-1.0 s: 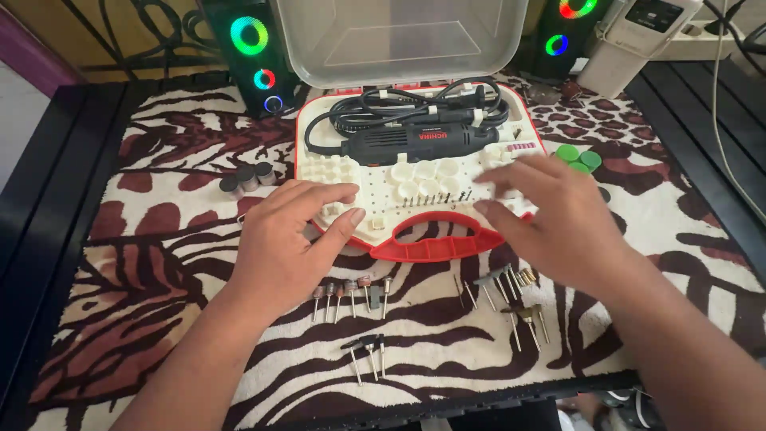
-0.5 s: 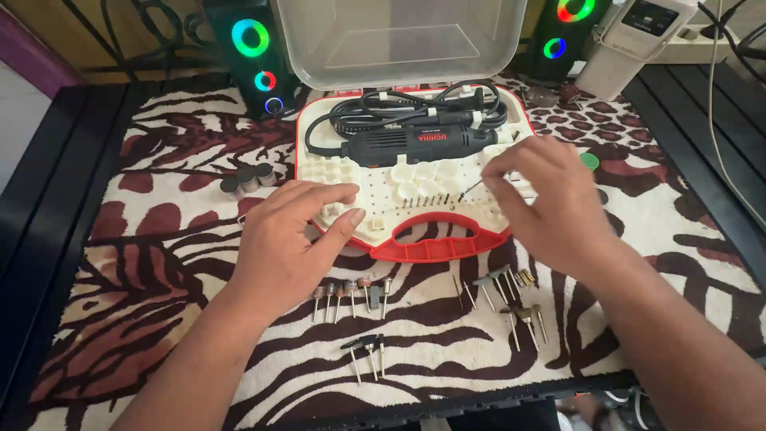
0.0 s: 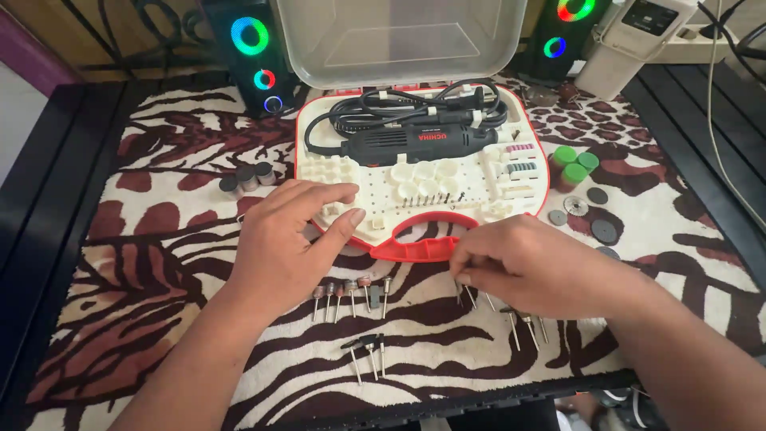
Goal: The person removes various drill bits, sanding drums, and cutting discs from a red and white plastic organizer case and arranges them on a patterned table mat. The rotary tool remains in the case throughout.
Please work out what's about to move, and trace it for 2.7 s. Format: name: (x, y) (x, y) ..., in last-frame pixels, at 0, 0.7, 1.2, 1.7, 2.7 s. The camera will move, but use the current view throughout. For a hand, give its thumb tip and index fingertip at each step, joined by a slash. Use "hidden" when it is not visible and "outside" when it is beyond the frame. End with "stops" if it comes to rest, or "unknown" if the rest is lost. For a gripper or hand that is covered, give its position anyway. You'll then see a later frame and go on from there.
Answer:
thin metal rotary bit: (460, 199) (460, 199) (459, 199) (454, 226) (443, 290)
right hand: (466, 277)/(458, 283) (464, 270)/(455, 271) (468, 194)/(464, 193) (458, 283)/(451, 286) (468, 198)/(463, 184)

